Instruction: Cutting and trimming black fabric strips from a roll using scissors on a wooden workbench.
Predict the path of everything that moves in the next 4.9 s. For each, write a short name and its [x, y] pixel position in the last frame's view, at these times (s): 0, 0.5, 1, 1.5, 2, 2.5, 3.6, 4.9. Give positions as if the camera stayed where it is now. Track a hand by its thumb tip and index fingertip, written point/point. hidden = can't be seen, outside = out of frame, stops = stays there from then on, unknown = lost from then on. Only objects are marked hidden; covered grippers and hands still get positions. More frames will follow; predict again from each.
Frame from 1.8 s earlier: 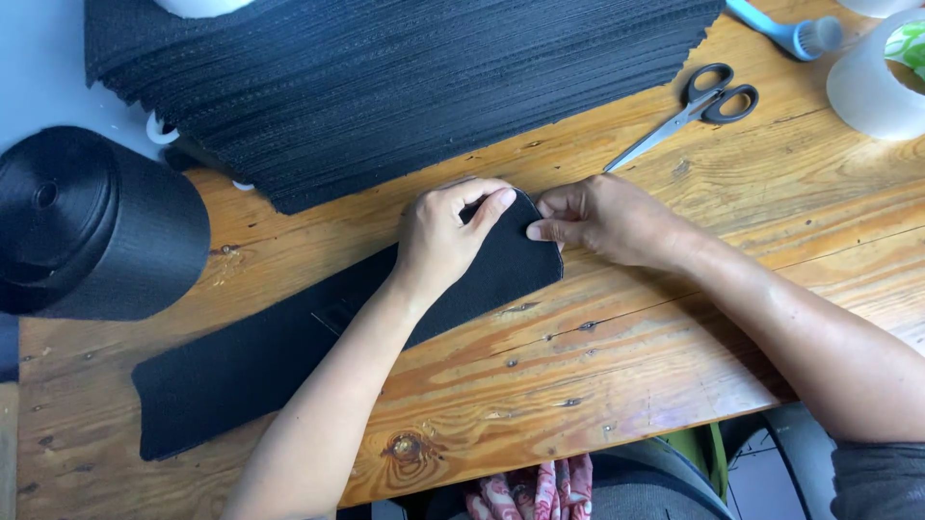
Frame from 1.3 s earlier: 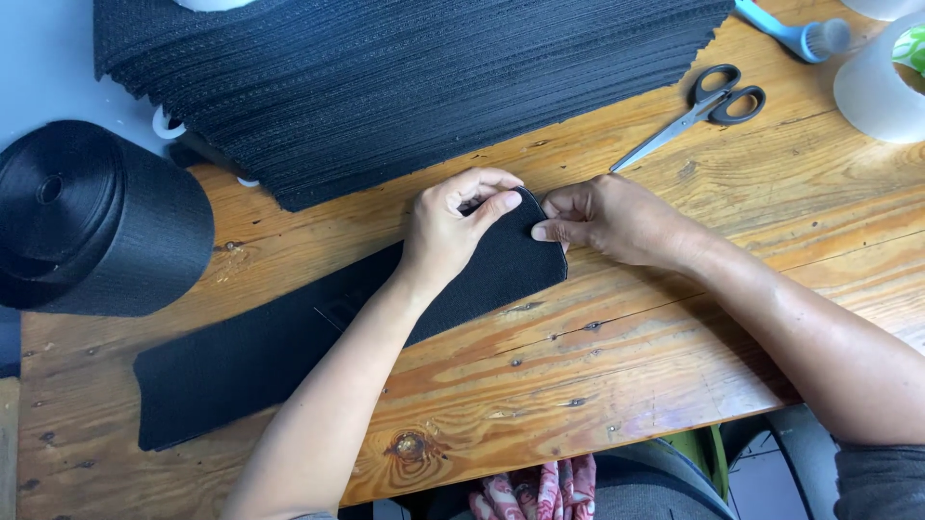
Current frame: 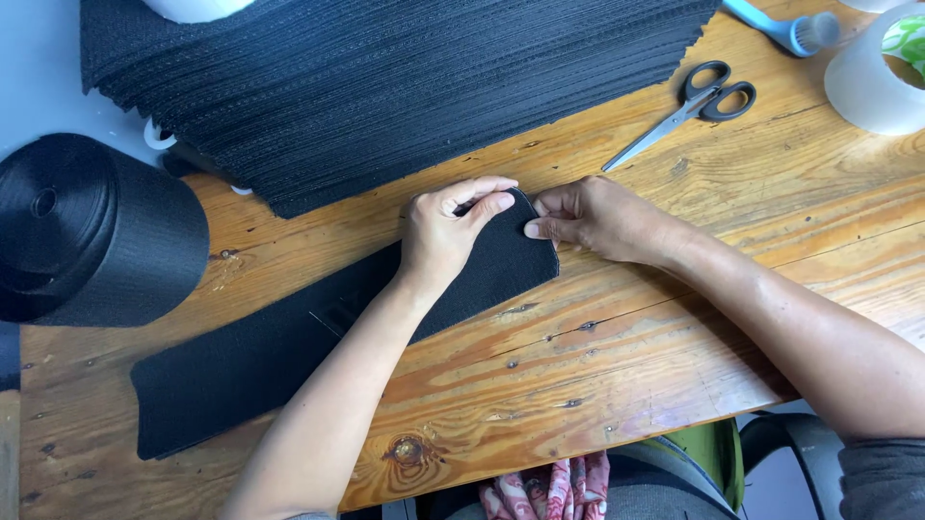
left hand: [509, 192]/[510, 178] [512, 191]/[512, 178] [511, 190]/[514, 179] [507, 191]/[511, 177] [505, 187]/[507, 176] [503, 192]/[481, 200] [498, 197]/[463, 196] [485, 187]/[464, 192]
right hand: [535, 232]/[551, 242] [534, 234]/[538, 243] [530, 235]/[539, 242] [533, 235]/[545, 240] [528, 229]/[541, 235] [526, 225]/[543, 232] [545, 175]/[543, 205] [534, 246]/[541, 251]

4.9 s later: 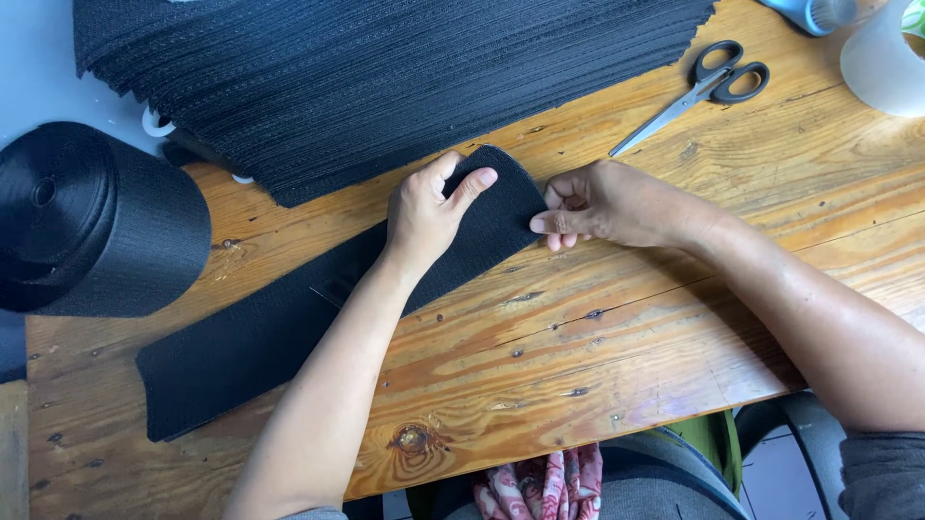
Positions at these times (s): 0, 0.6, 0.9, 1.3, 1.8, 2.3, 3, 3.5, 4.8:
left hand: [488, 173]/[466, 179] [486, 171]/[462, 177] [486, 172]/[464, 178] [492, 175]/[468, 180] [480, 169]/[462, 180] [470, 157]/[454, 175] [472, 155]/[460, 168] [473, 157]/[459, 165] [504, 184]/[485, 188]
right hand: [538, 233]/[545, 239] [553, 190]/[558, 223] [548, 221]/[549, 232] [550, 225]/[555, 239] [528, 235]/[536, 236] [522, 222]/[533, 226] [526, 223]/[536, 230] [523, 223]/[535, 230] [542, 201]/[550, 212]

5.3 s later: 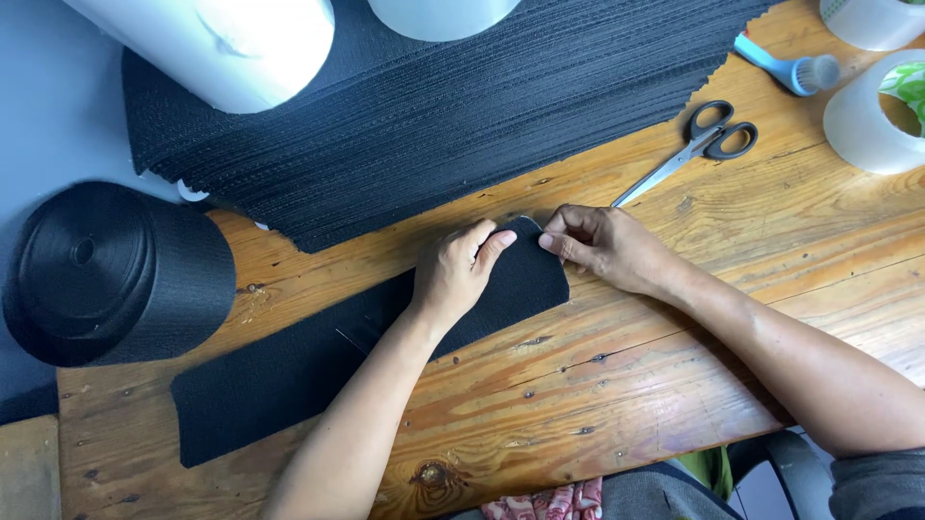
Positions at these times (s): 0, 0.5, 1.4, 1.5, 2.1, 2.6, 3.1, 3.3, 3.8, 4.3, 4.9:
black-handled scissors: [691, 150] [691, 150] [691, 150] [691, 150] [691, 150] [691, 150] [691, 150] [693, 150] [630, 194] [580, 230] [560, 257]
left hand: [514, 237]/[498, 234] [515, 243]/[503, 243] [519, 246]/[507, 248] [518, 246]/[506, 246] [514, 242]/[499, 249] [517, 236]/[501, 239] [515, 239]/[498, 242] [511, 237]/[501, 239] [488, 234]/[465, 256] [485, 237]/[468, 253] [480, 236]/[455, 259]
right hand: [544, 241]/[547, 248] [544, 224]/[546, 232] [546, 223]/[547, 242] [546, 227]/[548, 243] [540, 257]/[548, 263] [540, 259]/[551, 268] [648, 181]/[639, 178] [752, 138]/[716, 114] [659, 215]/[661, 186] [607, 250]/[604, 248] [584, 322]/[598, 285]

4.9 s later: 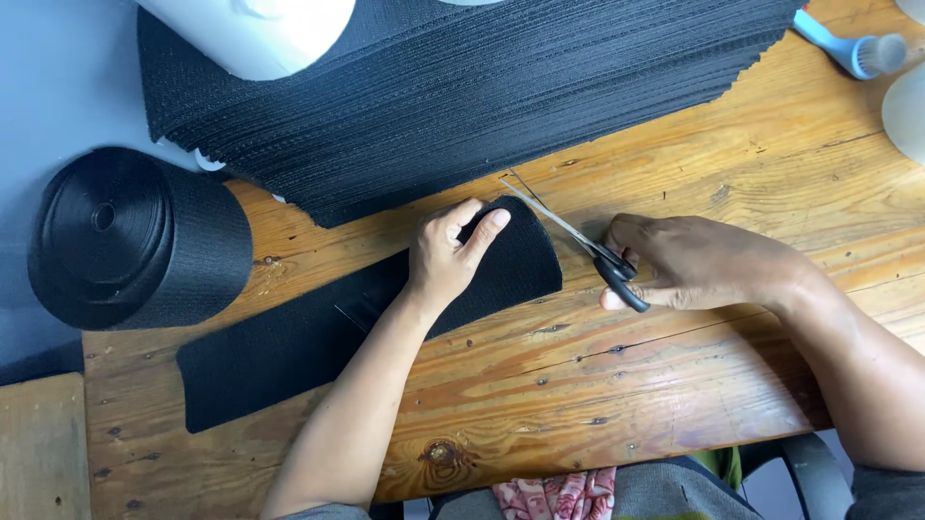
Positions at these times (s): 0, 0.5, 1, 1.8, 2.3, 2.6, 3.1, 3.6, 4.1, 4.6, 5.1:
black-handled scissors: [582, 241] [565, 242] [561, 239] [558, 234] [559, 233] [560, 232] [585, 219] [563, 234] [563, 232] stops
left hand: [501, 216]/[473, 239] [501, 217]/[469, 241] [501, 217]/[484, 232] [503, 220]/[493, 223] [502, 218]/[492, 227] [503, 219]/[492, 231] [502, 216]/[482, 237] [503, 218]/[491, 234] [504, 218]/[477, 240] [505, 217]/[492, 234] [503, 216]/[490, 234]
right hand: [604, 310]/[621, 272] [581, 311]/[602, 263] [573, 306]/[598, 263] [570, 308]/[598, 261] [574, 302]/[601, 251] [575, 302]/[605, 249] [595, 295]/[618, 249] [581, 307]/[601, 252] [577, 304]/[586, 247] [571, 307]/[602, 260] [571, 306]/[597, 261]

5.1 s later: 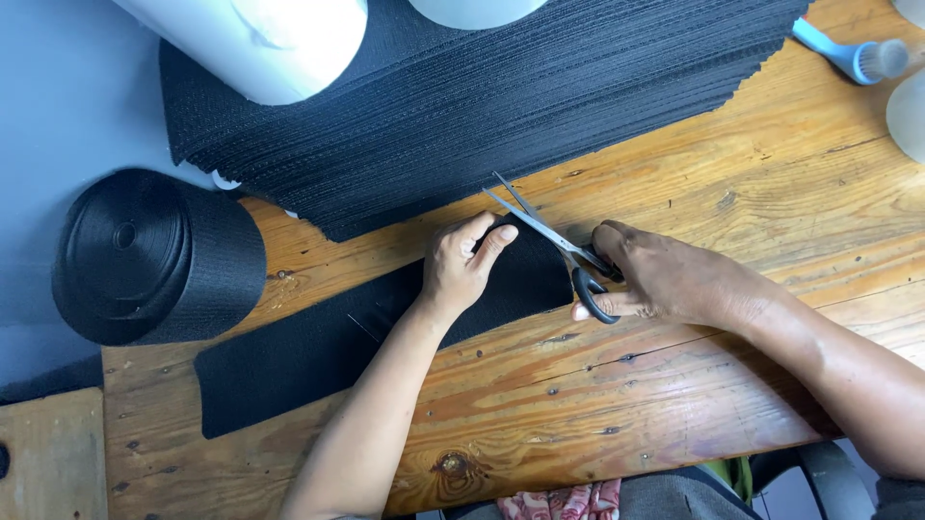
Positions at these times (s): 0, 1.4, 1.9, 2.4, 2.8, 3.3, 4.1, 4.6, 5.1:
black-handled scissors: [562, 243] [562, 240] [593, 220] [728, 159] [774, 135] stops
black strip with logo cutout: [379, 318] [381, 319] [383, 320] [384, 319] [387, 323] [391, 330] [564, 245] [549, 239] [542, 241]
left hand: [511, 229]/[498, 246] [515, 230]/[499, 251] [520, 233]/[500, 252] [521, 234]/[506, 249] [536, 236]/[517, 247] [552, 236]/[534, 240] [381, 311]/[389, 277] [349, 282]/[343, 273] [340, 274]/[333, 256]
right hand: [580, 316]/[604, 271] [573, 313]/[606, 266] [614, 281]/[628, 256] [769, 184]/[787, 144] [582, 248]/[578, 237] [564, 241]/[570, 253] [755, 119]/[784, 141] [748, 128]/[767, 140] [738, 141]/[755, 148]

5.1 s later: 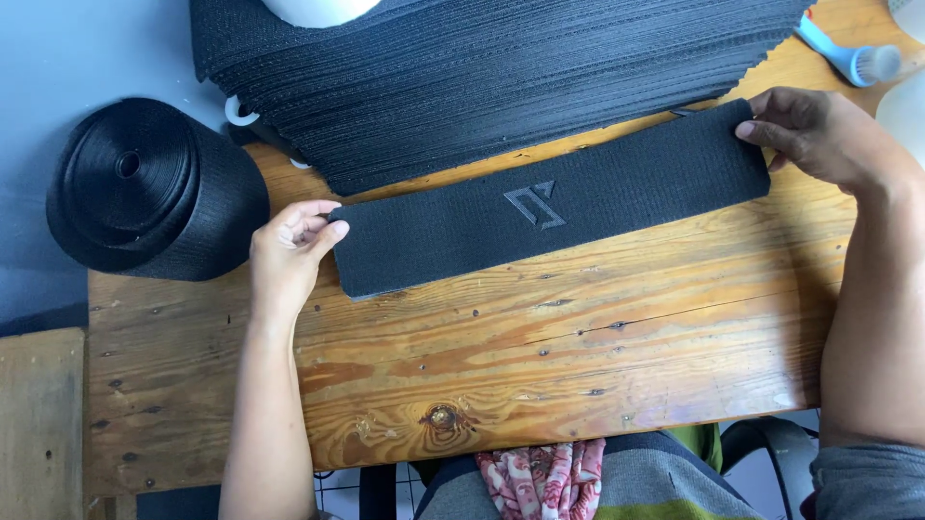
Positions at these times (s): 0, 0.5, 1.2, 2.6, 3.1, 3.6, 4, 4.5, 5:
black strip with logo cutout: [549, 204] [544, 205] [544, 238] stops
plain black fabric strip: hidden [527, 160] [529, 119] [607, 236] [627, 174] [647, 180] [494, 301] [520, 277] [549, 313]
left hand: [344, 227]/[338, 209] [338, 235]/[325, 208] [327, 213]/[287, 179] [391, 169]/[357, 114] [380, 169]/[395, 133] [388, 183]/[394, 145] [307, 136]/[282, 85] [409, 154]/[420, 143] [535, 240]/[542, 212]
right hand: [738, 131]/[753, 140] [742, 130]/[763, 124] [799, 62]/[796, 59] [780, 197]/[752, 179] unknown

